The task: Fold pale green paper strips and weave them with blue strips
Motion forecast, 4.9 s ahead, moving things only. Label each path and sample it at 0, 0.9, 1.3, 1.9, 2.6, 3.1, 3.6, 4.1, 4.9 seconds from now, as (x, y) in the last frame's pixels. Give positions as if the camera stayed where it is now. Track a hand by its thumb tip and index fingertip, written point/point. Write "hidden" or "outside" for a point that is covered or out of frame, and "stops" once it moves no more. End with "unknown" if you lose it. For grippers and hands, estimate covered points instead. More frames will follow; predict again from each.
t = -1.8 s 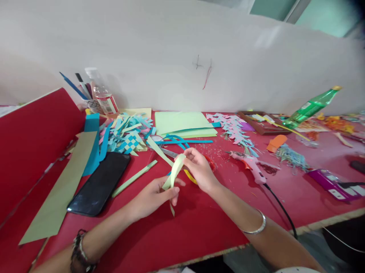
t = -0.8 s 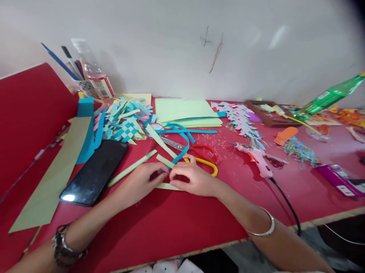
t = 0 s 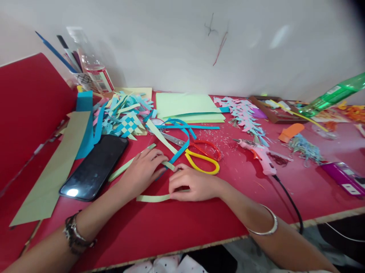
pale green paper strip: (163, 198) (171, 157) (166, 175) (176, 175) (174, 169) (175, 166) (174, 165) (169, 162) (166, 155)
left hand: (164, 168)/(167, 163) (156, 157)/(161, 171) (163, 160)/(161, 171) (166, 168)/(168, 175) (166, 163)/(164, 172) (166, 163)/(162, 168) (167, 164)/(162, 169) (163, 159)/(163, 166) (152, 149)/(152, 158)
right hand: (170, 196)/(173, 199) (185, 155)/(185, 163) (176, 168)/(178, 174) (171, 177)/(167, 167) (171, 179)/(169, 159) (172, 172)/(168, 166) (172, 171)/(171, 172) (174, 167)/(172, 173) (178, 162)/(177, 166)

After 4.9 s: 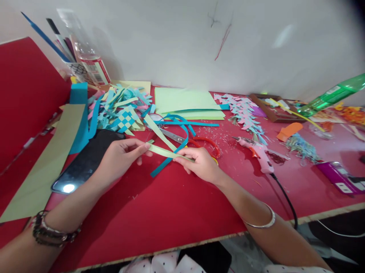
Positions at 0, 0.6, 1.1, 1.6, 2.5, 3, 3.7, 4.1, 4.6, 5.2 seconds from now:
pale green paper strip: (164, 152) (162, 143) (164, 138) (161, 137) (148, 161) (150, 149) stops
blue paper strip: (187, 124) (187, 124) (187, 124) (187, 124) (187, 124) (166, 120) (205, 103) (163, 164) (159, 173) (168, 178)
left hand: (149, 145)/(149, 154) (144, 141)/(145, 145) (139, 140)/(141, 143) (135, 135)/(137, 141) (120, 140)/(124, 135) (148, 174)/(158, 166) (144, 157)/(151, 142) (155, 146)/(179, 158) (164, 156)/(171, 162) (162, 184)/(166, 179)
right hand: (177, 159)/(176, 163) (183, 147)/(185, 152) (192, 138)/(188, 141) (191, 139)/(192, 149) (178, 150)/(180, 156) (167, 117)/(164, 118) (214, 69)/(208, 69) (167, 135)/(173, 135) (184, 149)/(177, 154) (165, 186)/(162, 172)

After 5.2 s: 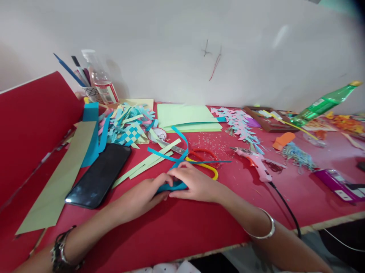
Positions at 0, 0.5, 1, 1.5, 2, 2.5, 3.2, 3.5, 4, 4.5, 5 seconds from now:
blue paper strip: (172, 187) (171, 175) (169, 176) (171, 178) (172, 179) (176, 187) (170, 184) (169, 186) (170, 182) (167, 181) (167, 179)
left hand: (167, 194)/(170, 189) (159, 172)/(161, 170) (156, 166)/(162, 169) (162, 176)/(163, 170) (158, 172)/(160, 179) (167, 186)/(165, 187) (166, 183)/(164, 184) (166, 182)/(163, 186) (167, 186)/(168, 180) (165, 181)/(163, 189) (166, 184)/(165, 186)
right hand: (169, 196)/(166, 183) (176, 179)/(168, 174) (176, 180)/(170, 174) (175, 184)/(167, 170) (175, 184)/(186, 183) (170, 202)/(173, 183) (172, 181)/(176, 186) (171, 189)/(174, 190) (169, 185)/(174, 188) (169, 183)/(171, 180) (169, 181)/(173, 183)

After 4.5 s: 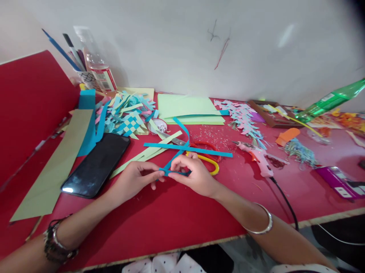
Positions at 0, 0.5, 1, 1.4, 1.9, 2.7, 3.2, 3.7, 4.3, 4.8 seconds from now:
blue paper strip: (167, 173) (167, 170) (167, 170) (166, 170) (166, 169) (165, 168) (161, 148) (162, 147) (165, 162) (165, 162)
left hand: (165, 173)/(162, 181) (165, 176)/(165, 178) (164, 173)/(165, 179) (163, 171)/(160, 179) (163, 170)/(160, 178) (162, 168)/(159, 178) (137, 148)/(137, 157) (134, 144)/(134, 154) (127, 140)/(127, 139) (137, 149)/(138, 146)
right hand: (168, 175)/(171, 172) (169, 173)/(173, 175) (169, 174)/(171, 175) (168, 174)/(170, 176) (168, 173)/(170, 176) (170, 173)/(172, 175) (185, 151)/(188, 158) (192, 146)/(196, 157) (193, 144)/(193, 151) (190, 152)/(188, 147)

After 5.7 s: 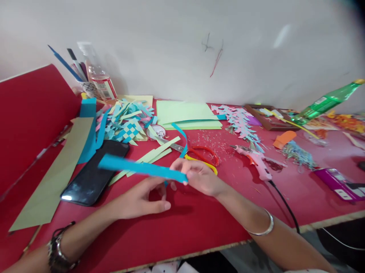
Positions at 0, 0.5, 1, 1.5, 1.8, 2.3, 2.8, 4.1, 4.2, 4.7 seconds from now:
blue paper strip: (145, 168) (150, 174) (154, 168) (161, 170) (164, 173) (166, 174) (166, 171) (171, 167) (171, 167) (166, 159)
left hand: (169, 204)/(176, 192) (161, 177)/(164, 159) (153, 164)/(158, 163) (160, 171)/(159, 162) (161, 176)/(159, 177) (159, 174)/(160, 169) (161, 175)/(162, 166) (152, 162)/(157, 169) (152, 162)/(157, 168) (146, 159)/(150, 160)
right hand: (187, 174)/(186, 183) (173, 174)/(176, 173) (176, 169)/(177, 164) (170, 178)/(173, 175) (170, 178)/(175, 182) (175, 176)/(181, 184) (170, 174)/(171, 179) (177, 174)/(173, 170) (178, 174)/(175, 170) (184, 160)/(187, 165)

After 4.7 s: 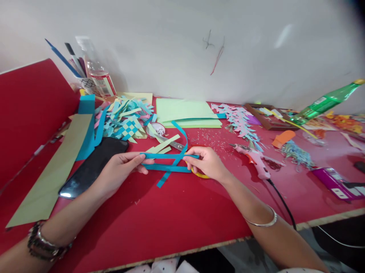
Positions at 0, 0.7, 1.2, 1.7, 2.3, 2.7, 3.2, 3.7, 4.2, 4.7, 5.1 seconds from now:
blue paper strip: (165, 156) (165, 150) (165, 151) (157, 139) stops
curved blue paper strip: (184, 150) (184, 150) (184, 150) (184, 150) (192, 116) (164, 165) (174, 196) (170, 175) (164, 170) (164, 170) (169, 172)
left hand: (145, 156)/(150, 157) (141, 152)/(145, 153) (129, 143)/(136, 145) (131, 148)/(137, 153) (137, 154)/(143, 159) (145, 166)/(138, 140) (163, 181)/(164, 180) (166, 187)/(167, 186) (146, 166)/(147, 161) (118, 159)/(113, 136) (174, 179)/(172, 170)
right hand: (184, 158)/(186, 163) (192, 148)/(193, 157) (191, 149)/(194, 158) (188, 144)/(179, 141) (204, 117)/(199, 114) (181, 161)/(181, 168) (168, 187)/(177, 187) (174, 164)/(181, 170) (175, 169)/(179, 172) stops

